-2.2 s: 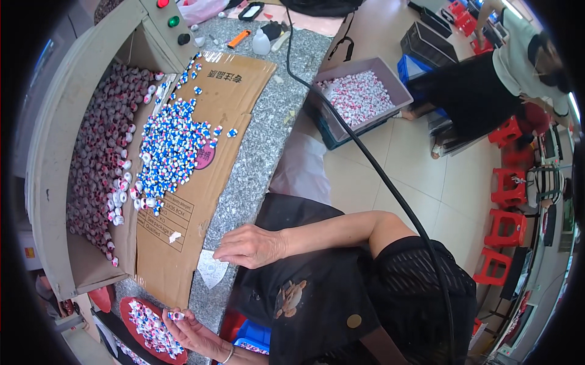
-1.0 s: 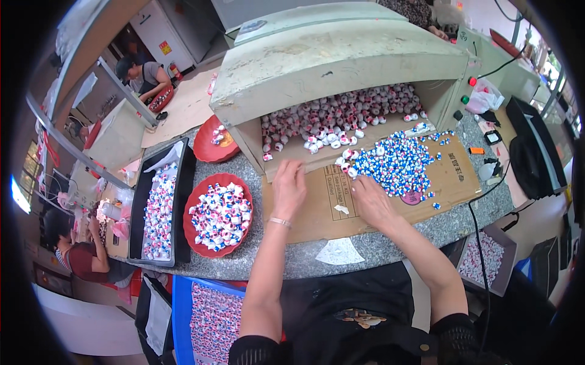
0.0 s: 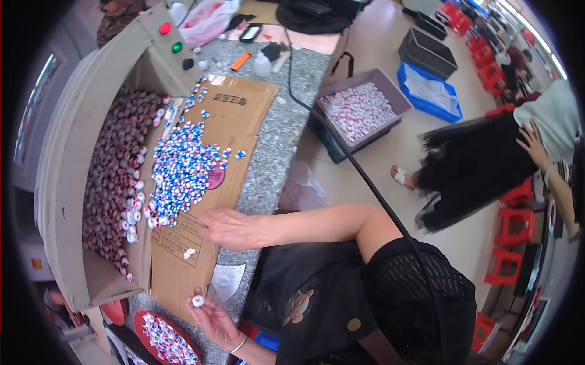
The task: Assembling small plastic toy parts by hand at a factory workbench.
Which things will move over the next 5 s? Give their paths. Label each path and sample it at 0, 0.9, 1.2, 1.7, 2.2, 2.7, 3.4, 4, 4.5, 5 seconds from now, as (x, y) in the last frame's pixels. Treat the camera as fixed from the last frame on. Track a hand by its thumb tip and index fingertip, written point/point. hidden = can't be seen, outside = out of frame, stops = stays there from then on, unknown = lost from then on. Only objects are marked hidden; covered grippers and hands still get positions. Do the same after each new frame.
white and pink toy head: (198, 300) (228, 353) (228, 340) (218, 304) (220, 296) (234, 291) hidden hidden hidden hidden
small blue and white toy body: hidden hidden hidden hidden (222, 276) (232, 292) hidden hidden hidden hidden
white and pink toy head: hidden hidden hidden hidden hidden hidden hidden (135, 225) (217, 305) (224, 295)
small blue and white toy body: hidden hidden hidden hidden hidden hidden hidden (213, 194) (216, 234) (223, 277)
left hand: (194, 307)/(187, 293) (233, 353)/(219, 350) (236, 341)/(222, 338) (227, 306)/(211, 304) (228, 296)/(212, 297) (239, 293)/(231, 281) (153, 285)/(147, 282) (143, 228)/(135, 226) (222, 308)/(210, 301) (233, 294)/(216, 295)
right hand: (216, 235)/(208, 231) (218, 209)/(217, 206) (217, 204)/(215, 202) (237, 267)/(225, 274) (228, 272)/(220, 272) (234, 288)/(226, 290) (183, 211)/(177, 212) (216, 194)/(210, 193) (234, 261)/(225, 266) (229, 274)/(223, 274)

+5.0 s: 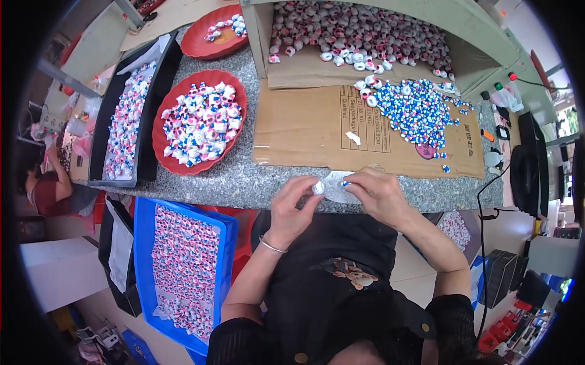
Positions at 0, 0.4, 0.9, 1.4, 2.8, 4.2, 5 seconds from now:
white and pink toy head: (318, 188) (340, 205) hidden hidden hidden hidden hidden
small blue and white toy body: (345, 183) (350, 204) hidden hidden hidden hidden hidden
white and pink toy head: hidden hidden hidden hidden (300, 164) (340, 209) hidden
small blue and white toy body: hidden hidden (392, 127) hidden hidden (349, 210) hidden
left hand: (320, 196)/(317, 180) (340, 210)/(350, 196) (239, 138)/(236, 121) (360, 96)/(362, 89) (306, 170)/(305, 152) (340, 209)/(351, 200) (307, 136)/(307, 119)
right hand: (351, 190)/(349, 184) (354, 204)/(351, 199) (392, 134)/(390, 128) (395, 158)/(394, 156) (382, 167)/(382, 164) (352, 211)/(347, 204) (392, 131)/(389, 125)

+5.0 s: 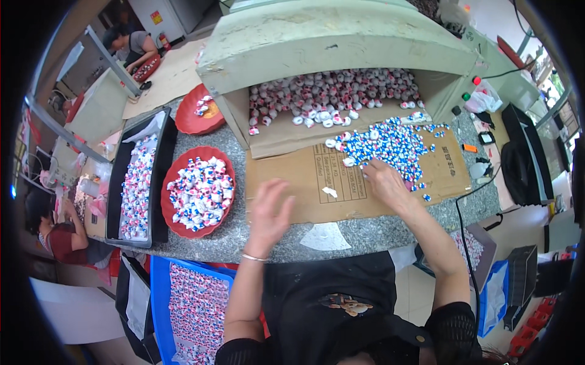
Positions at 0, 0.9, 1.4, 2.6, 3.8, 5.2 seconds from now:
left hand: (288, 199)/(285, 184) (443, 254)/(482, 251) (429, 271)/(473, 253) (160, 220)/(146, 210) (170, 279)/(157, 266) (327, 149)/(327, 141)
right hand: (370, 176)/(367, 172) (357, 196)/(355, 189) (379, 201)/(379, 197) (388, 185)/(387, 179) (387, 183)/(388, 178) (377, 202)/(377, 197)

